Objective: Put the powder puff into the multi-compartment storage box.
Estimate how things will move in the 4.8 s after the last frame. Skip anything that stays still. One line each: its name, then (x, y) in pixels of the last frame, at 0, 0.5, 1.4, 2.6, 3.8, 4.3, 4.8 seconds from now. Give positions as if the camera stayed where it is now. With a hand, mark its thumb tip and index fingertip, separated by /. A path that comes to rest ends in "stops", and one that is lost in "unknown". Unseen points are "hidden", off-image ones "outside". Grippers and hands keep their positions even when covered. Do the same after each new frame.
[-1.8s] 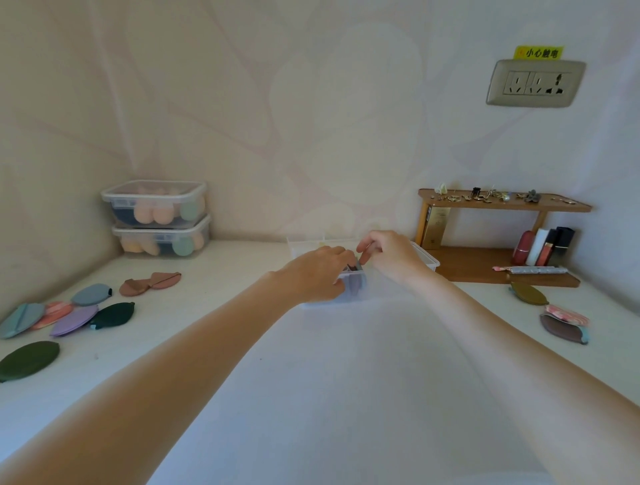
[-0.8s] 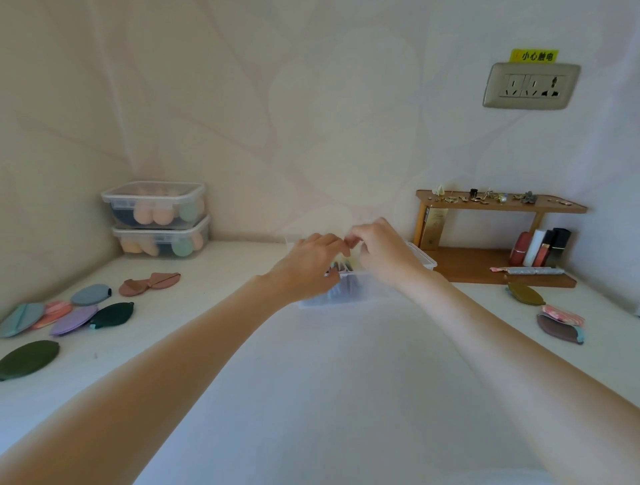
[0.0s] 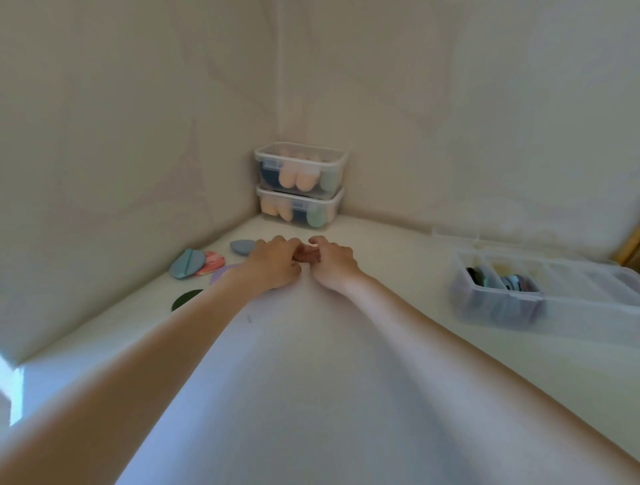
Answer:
dusty pink powder puff: (313, 255) (374, 300) (580, 255) (523, 286) hidden hidden hidden
dusty pink powder puff: (299, 254) (364, 309) (451, 343) (451, 343) (598, 283) (557, 309) (556, 301)
left hand: (293, 264)/(300, 247) (375, 317)/(373, 301) (533, 304)/(554, 282) (507, 282)/(517, 262) (558, 304)/(575, 274) (552, 300)/(569, 273) (374, 274)/(382, 248)
right hand: (314, 255)/(311, 241) (372, 305)/(372, 299) (573, 254)/(582, 252) (553, 250)/(530, 256) (600, 282)/(609, 265) (588, 274)/(566, 283) (385, 243)/(371, 249)

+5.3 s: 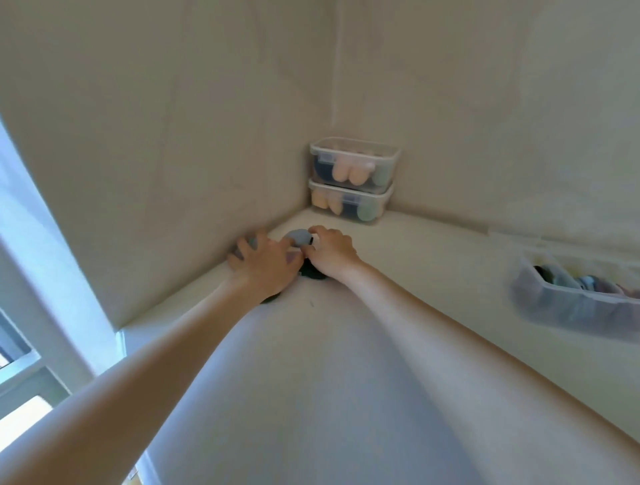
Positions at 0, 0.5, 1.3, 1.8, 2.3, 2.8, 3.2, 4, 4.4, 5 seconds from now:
clear multi-compartment storage box: (595, 295) (595, 295) (595, 295) (612, 305) (600, 308) (586, 305) (599, 297) (597, 303) stops
small gray-blue powder puff: (299, 237) (350, 266) outside outside outside (617, 304) hidden hidden hidden hidden
blue powder puff with light blue ribbon: (246, 247) (336, 279) (523, 345) stops
lavender powder puff: (293, 257) (349, 291) (607, 417) (607, 417) (607, 417) (607, 417) (610, 419) outside (613, 302) outside
dark teal powder puff: (313, 270) outside stops
olive green round powder puff: (270, 296) (322, 312) (511, 400) stops
left hand: (296, 253)/(288, 242) (337, 258)/(342, 262) (624, 305)/(613, 282) outside (623, 310)/(638, 296) (597, 308)/(619, 273) (616, 316)/outside (599, 309)/(621, 288) (594, 307)/(606, 285) (609, 298)/(602, 290)
right hand: (304, 241)/(309, 227) (340, 265)/(340, 253) outside outside outside outside (622, 401)/outside outside (637, 271)/(630, 274) outside

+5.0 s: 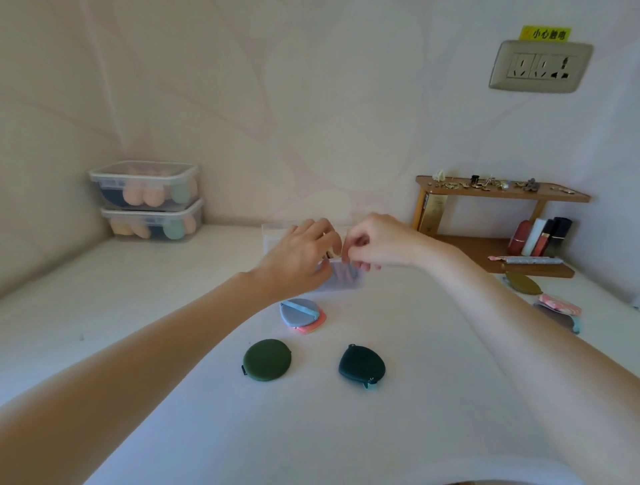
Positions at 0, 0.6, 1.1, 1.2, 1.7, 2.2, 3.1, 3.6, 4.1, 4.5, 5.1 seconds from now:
clear multi-compartment storage box: (340, 268) (340, 268) (340, 268) (340, 268) (340, 268) (341, 264) (323, 259) (308, 262) stops
blue powder puff with light blue ribbon: (299, 312) (299, 312) (299, 312) (299, 312) (299, 312) (299, 312) (299, 312) (308, 308) (322, 300) (362, 227) (345, 252)
dark teal powder puff: (362, 365) (362, 286) (365, 233) (361, 235) (355, 241) (354, 247) (331, 255) stops
left hand: (326, 262)/(330, 257) (322, 265)/(343, 245) (348, 273)/(363, 249) (346, 270)/(364, 249) (344, 266)/(367, 250) (343, 266)/(362, 253) (319, 259)/(328, 244) (316, 267)/(319, 258) (317, 261)/(320, 257) (322, 258)/(333, 238) (330, 266)/(351, 218)
right hand: (349, 253)/(345, 264) (344, 296)/(343, 277) (359, 229)/(368, 219) (358, 232)/(363, 222) (354, 239)/(358, 251) (358, 244)/(349, 239) (355, 223)/(344, 231) (317, 304)/(300, 289) (338, 287)/(324, 284) (368, 224)/(370, 211) (347, 244)/(346, 242)

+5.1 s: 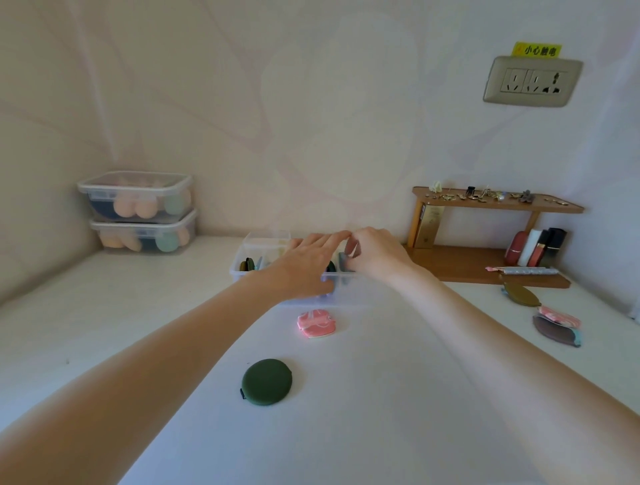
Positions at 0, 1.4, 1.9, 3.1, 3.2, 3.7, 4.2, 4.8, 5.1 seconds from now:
clear multi-compartment storage box: (314, 278) (314, 278) (314, 278) (314, 278) (314, 278) (314, 278) (308, 284) (320, 291) (323, 284)
blue powder puff with light blue ribbon: (343, 264) (332, 287) (332, 287) (332, 287) (332, 287) hidden hidden hidden hidden
pink marbled powder puff: (316, 323) (346, 261) (348, 285) stops
olive green round powder puff: (267, 382) (267, 382) (267, 382) (358, 252) (353, 255) (348, 265) (351, 281) (364, 286) (369, 282)
left hand: (329, 280)/(349, 230) (323, 275)/(343, 268) (321, 273)/(344, 261) (323, 272)/(344, 267) (320, 273)/(344, 267) (321, 276)/(352, 273) (328, 284)/(343, 276) (340, 285)/(345, 264) (352, 284)/(359, 254)
right hand: (346, 257)/(344, 254) (347, 248)/(349, 247) (346, 261)/(343, 253) (358, 243)/(362, 233) (351, 249)/(354, 239) (356, 256)/(345, 265) (345, 260)/(344, 268) (362, 269)/(366, 276) (362, 262)/(358, 271)

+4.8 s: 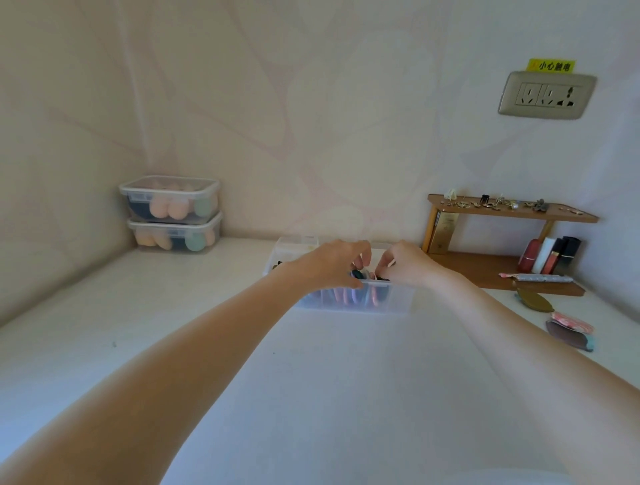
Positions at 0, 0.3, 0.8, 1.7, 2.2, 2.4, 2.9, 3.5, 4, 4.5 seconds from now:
pink patterned powder puff: (572, 323) (572, 323) (516, 297) (427, 255) (399, 289) (397, 296) stops
brown powder puff with blue ribbon: (569, 336) (569, 336) (569, 336) (569, 336) (569, 336) (569, 336) (448, 270) (411, 270) hidden hidden
mustard powder puff: (534, 300) (534, 300) (534, 300) (534, 300) (534, 300) (534, 300) (534, 300) (534, 300) (522, 282) (516, 284)
left hand: (359, 284)/(364, 265) (371, 284)/(378, 256) (486, 309)/(493, 292) (394, 264)/(403, 260) (389, 267)/(395, 256) (400, 268)/(404, 269) (398, 266)/(390, 278) (401, 266)/(400, 270) (439, 266)/(445, 265) (424, 267)/(430, 266)
right hand: (380, 271)/(383, 278) (379, 264)/(375, 273) (522, 304)/(530, 295) (419, 249)/(413, 243) (404, 282)/(399, 264) (443, 249)/(429, 251) (443, 262)/(448, 251) (417, 265)/(402, 269) (487, 289)/(492, 285) (480, 294)/(477, 302)

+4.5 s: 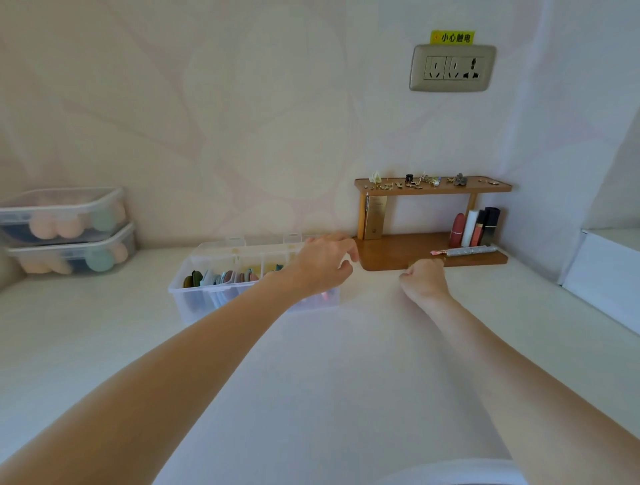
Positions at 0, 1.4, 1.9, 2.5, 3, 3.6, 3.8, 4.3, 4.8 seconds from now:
mustard powder puff: (432, 264) (330, 265) (327, 266) (328, 259) (328, 261) (326, 267) stops
left hand: (345, 258)/(353, 255) (305, 260)/(317, 244) (296, 260)/(321, 262) (319, 259)/(310, 259) (327, 260)/(313, 255) (329, 263)/(310, 255) (327, 264)/(310, 257) (317, 256)/(309, 259) (327, 265)/(317, 269)
right hand: (409, 276)/(408, 284) (320, 247)/(325, 253) (324, 252)/(322, 257) (326, 269)/(330, 270) (327, 275)/(328, 273) (324, 277)/(324, 262) (320, 282)/(320, 264) (316, 284)/(319, 271) (329, 276)/(323, 268)

